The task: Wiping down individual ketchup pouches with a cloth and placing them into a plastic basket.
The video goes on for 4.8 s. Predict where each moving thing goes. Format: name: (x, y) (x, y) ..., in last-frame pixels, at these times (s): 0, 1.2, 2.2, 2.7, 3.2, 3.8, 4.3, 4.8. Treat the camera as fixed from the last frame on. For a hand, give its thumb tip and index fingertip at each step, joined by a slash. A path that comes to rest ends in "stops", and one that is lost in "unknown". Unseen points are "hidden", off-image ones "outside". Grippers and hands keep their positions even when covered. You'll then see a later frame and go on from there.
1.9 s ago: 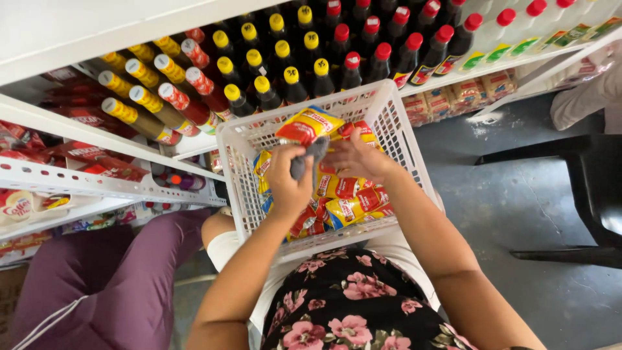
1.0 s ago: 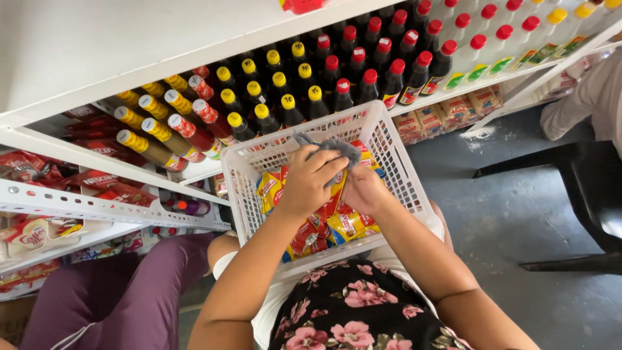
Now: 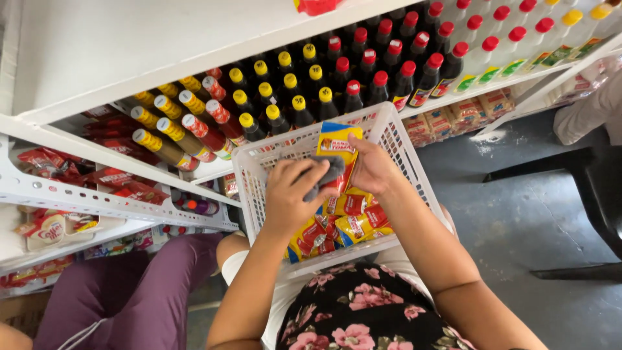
gray cloth: (328, 172) (309, 183) (294, 201) (329, 143) (330, 184) (365, 178) (341, 193) (308, 171)
yellow and red sauce pouch: (336, 156) (322, 169) (330, 150) (327, 185) (341, 157) (369, 198) (361, 179) (324, 160)
left hand: (339, 196)/(326, 164) (315, 193)/(309, 183) (304, 191)/(295, 183) (325, 166)/(336, 144) (326, 194)/(332, 183) (359, 194)/(374, 178) (331, 207)/(341, 197) (303, 180)/(315, 159)
right hand: (350, 136)/(331, 136) (332, 145)/(317, 145) (346, 128)/(321, 127) (363, 133)/(321, 123) (361, 125)/(339, 120) (402, 139)/(356, 158) (395, 131)/(357, 163) (341, 116)/(326, 133)

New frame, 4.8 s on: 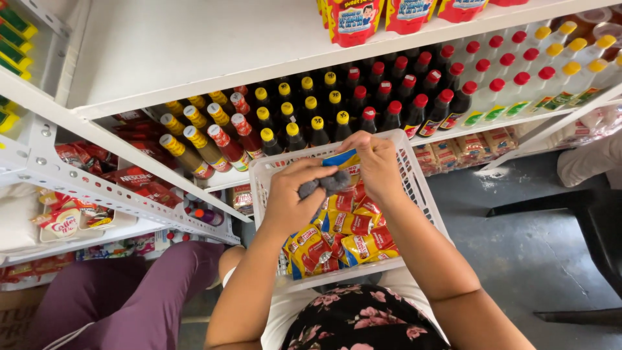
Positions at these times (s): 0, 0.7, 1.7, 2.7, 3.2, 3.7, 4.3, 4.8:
gray cloth: (327, 183) (301, 184) outside outside outside (275, 44) (311, 176) (317, 222)
yellow and red sauce pouch: (344, 173) (329, 169) outside outside outside outside hidden hidden
left hand: (321, 191)/(334, 172) (297, 179)/(312, 164) outside outside outside unknown
right hand: (361, 135)/(344, 151) (338, 149)/(336, 156) (231, 41)/(243, 18) (230, 34)/(249, 2) (231, 38)/outside (234, 37)/(254, 10) (335, 180)/(334, 171) (341, 188)/(342, 181)

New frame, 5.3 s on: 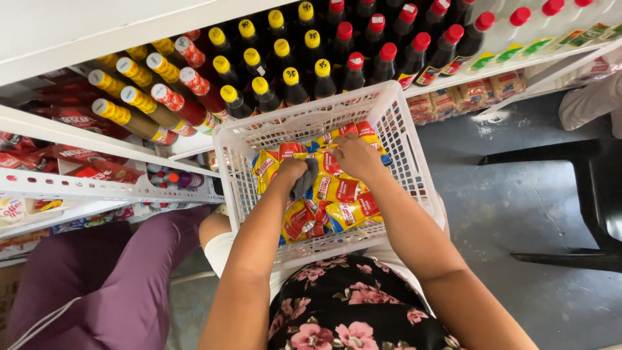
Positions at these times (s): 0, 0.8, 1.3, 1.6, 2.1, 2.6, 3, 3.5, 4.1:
gray cloth: (305, 178) (295, 148) (320, 120) (326, 140) (268, 155) (336, 139) (281, 168) (271, 139) (261, 134)
yellow and red sauce pouch: (323, 160) (322, 168) (321, 171) (320, 141) (325, 157) (335, 158) (319, 133) (292, 138) (285, 149)
left hand: (306, 165)/(299, 164) (300, 138)/(307, 125) (317, 146)/(330, 124) (319, 161)/(329, 143) (268, 147)/(264, 135) (329, 161)/(340, 145) (278, 164)/(284, 151) (271, 119)/(283, 110) (260, 116)/(275, 105)
right hand: (331, 149)/(335, 139) (329, 134)/(318, 137) (333, 121)/(313, 119) (341, 106)/(311, 103) (340, 102)/(312, 121) (340, 98)/(299, 114) (353, 74)/(330, 99) (304, 113)/(297, 116) (313, 102)/(300, 123)

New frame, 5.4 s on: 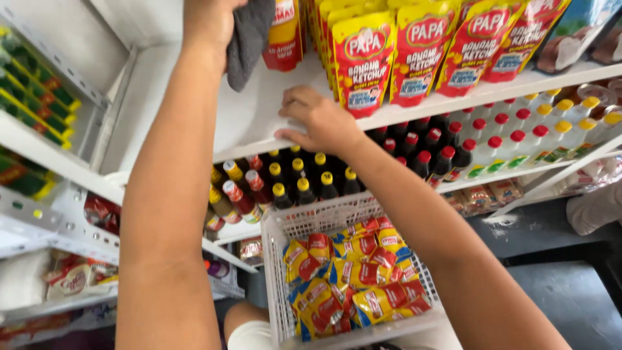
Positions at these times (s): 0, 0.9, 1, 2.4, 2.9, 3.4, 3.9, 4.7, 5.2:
gray cloth: hidden (266, 23) (265, 25) (346, 249) (340, 299) (342, 294) (355, 265) (360, 244) (355, 277)
yellow and red sauce pouch: hidden hidden hidden hidden (363, 260) (364, 261) (368, 258) (364, 269) (381, 251)
right hand: (278, 133)/(283, 115) (271, 145)/(278, 117) (271, 145)/(278, 116) (365, 252)/(364, 243) (371, 252)/(372, 243) (369, 256)/(373, 248) (364, 269)/(358, 251) (378, 234)/(355, 226) (401, 218)/(374, 215)

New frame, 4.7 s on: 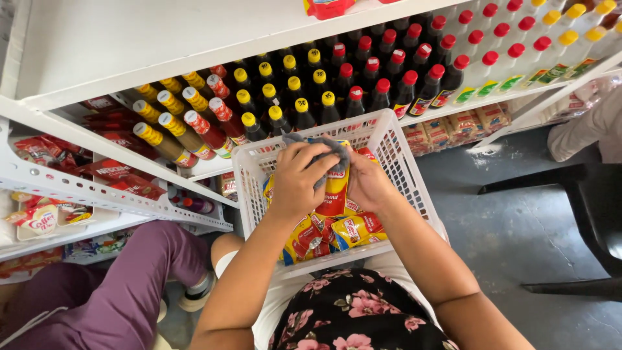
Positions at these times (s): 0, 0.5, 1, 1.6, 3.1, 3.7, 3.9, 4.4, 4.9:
gray cloth: (326, 154) (319, 189) (354, 152) (327, 172) (266, 128) (240, 120) (197, 49) outside outside
yellow and red sauce pouch: (332, 183) (350, 163) (361, 182) (355, 168) (317, 137) (299, 101) (261, 28) outside outside
left hand: (325, 172)/(336, 155) (320, 196)/(326, 183) (349, 170)/(361, 152) (320, 189)/(333, 180) (293, 120)/(281, 113) (277, 92)/(267, 89) outside/(206, 5) outside outside
right hand: (349, 145)/(326, 138) (375, 126)/(346, 124) (378, 125)/(329, 140) (386, 113)/(357, 143) (334, 108)/(330, 129) (314, 68)/(305, 82) (310, 38)/(303, 32) outside outside

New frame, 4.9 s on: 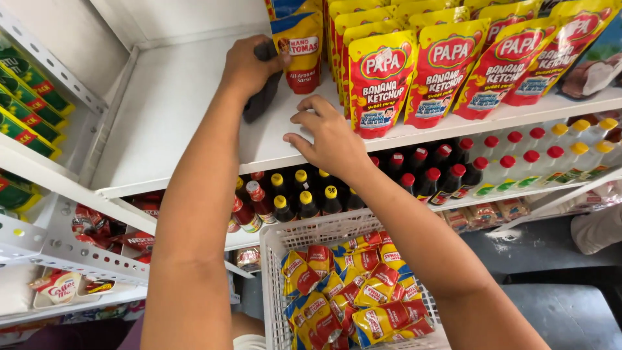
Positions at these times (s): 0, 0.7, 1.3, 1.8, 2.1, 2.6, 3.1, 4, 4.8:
gray cloth: (264, 83) (272, 89) (283, 79) (252, 76) (269, 118) (339, 270) (334, 308) (355, 245) (392, 293)
yellow and red sauce pouch: hidden hidden hidden hidden hidden (365, 279) (363, 278) (380, 277) (389, 275)
left hand: (288, 52)/(273, 51) (297, 71)/(279, 70) (301, 92)/(283, 75) (273, 83)/(246, 65) (291, 116)/(265, 99) (351, 269)/(341, 255) (342, 307)/(341, 296) (361, 253)/(358, 239) (385, 302)/(393, 287)
right hand: (286, 139)/(295, 123) (286, 138)/(292, 126) (285, 140)/(294, 128) (285, 138)/(299, 130) (309, 173)/(315, 156) (364, 267)/(363, 256) (367, 266)/(369, 256) (407, 248)/(360, 253) (415, 257)/(371, 233)

